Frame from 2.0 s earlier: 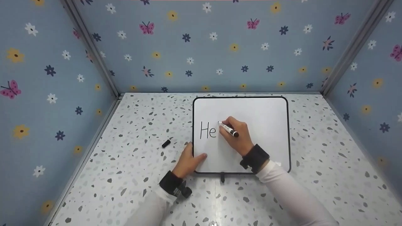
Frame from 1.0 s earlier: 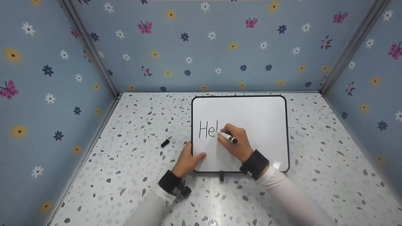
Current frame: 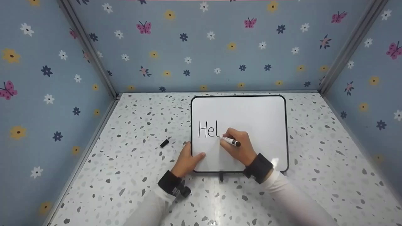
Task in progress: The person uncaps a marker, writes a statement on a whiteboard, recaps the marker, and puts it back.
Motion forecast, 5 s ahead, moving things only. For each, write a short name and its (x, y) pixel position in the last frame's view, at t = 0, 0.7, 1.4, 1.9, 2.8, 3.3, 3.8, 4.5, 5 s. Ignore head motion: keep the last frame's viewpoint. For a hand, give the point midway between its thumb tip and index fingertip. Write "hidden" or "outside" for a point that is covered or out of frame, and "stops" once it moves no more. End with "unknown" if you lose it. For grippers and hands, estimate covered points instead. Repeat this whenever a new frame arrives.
white marker with black end: (231, 141) (234, 128) (232, 128) (233, 132) (234, 141) (237, 139) (238, 138) (240, 134) (239, 138)
right hand: (221, 137) (223, 122) (221, 123) (222, 127) (223, 137) (226, 136) (228, 134) (230, 129) (229, 134)

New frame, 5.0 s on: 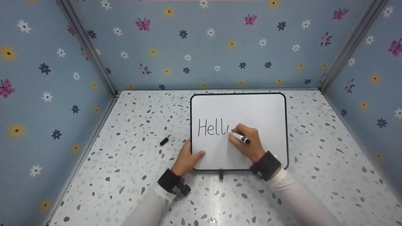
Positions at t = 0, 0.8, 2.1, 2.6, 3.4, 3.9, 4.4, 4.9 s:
white marker with black end: (239, 136) (244, 138) (241, 133) (244, 132) (254, 132) (252, 132) (253, 135) (254, 138)
right hand: (229, 132) (233, 134) (229, 127) (232, 127) (243, 126) (241, 126) (242, 130) (243, 134)

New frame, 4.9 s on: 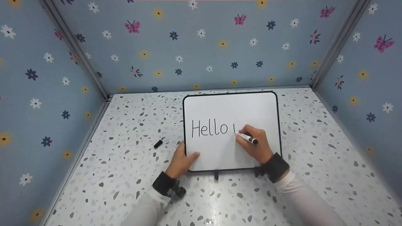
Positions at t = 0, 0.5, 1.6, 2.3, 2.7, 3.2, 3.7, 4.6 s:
white marker with black end: (247, 137) (249, 130) (252, 137) (254, 129) (256, 130) (256, 130) (257, 135) (261, 133)
right hand: (236, 133) (239, 126) (241, 133) (244, 126) (245, 125) (246, 126) (246, 131) (250, 130)

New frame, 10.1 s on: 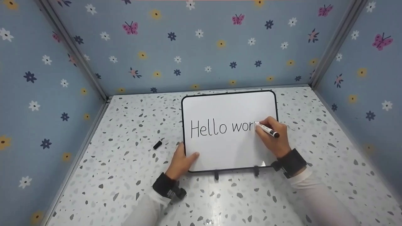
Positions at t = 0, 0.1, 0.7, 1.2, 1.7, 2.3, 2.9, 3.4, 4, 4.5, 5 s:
white marker with black end: (267, 129) (268, 128) (267, 123) (267, 125) (267, 129) (267, 134) (270, 135) (273, 133) (277, 129) (275, 129) (273, 130)
right hand: (255, 123) (256, 122) (256, 118) (255, 119) (255, 124) (256, 129) (259, 131) (261, 128) (265, 124) (263, 124) (260, 125)

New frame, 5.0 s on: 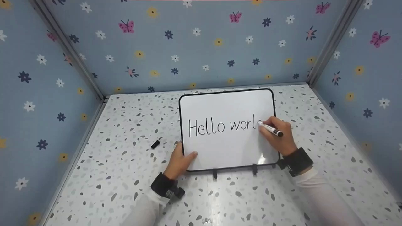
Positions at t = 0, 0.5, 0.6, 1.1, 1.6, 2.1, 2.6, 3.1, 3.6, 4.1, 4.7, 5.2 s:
white marker with black end: (271, 129) (272, 132) (272, 132) (275, 132) (277, 130) (275, 123) (274, 123) (274, 126) (274, 130) (275, 134) (278, 130) (281, 122)
right hand: (258, 124) (259, 127) (260, 128) (263, 128) (264, 125) (263, 118) (262, 117) (262, 121) (262, 124) (264, 129) (266, 124) (268, 117)

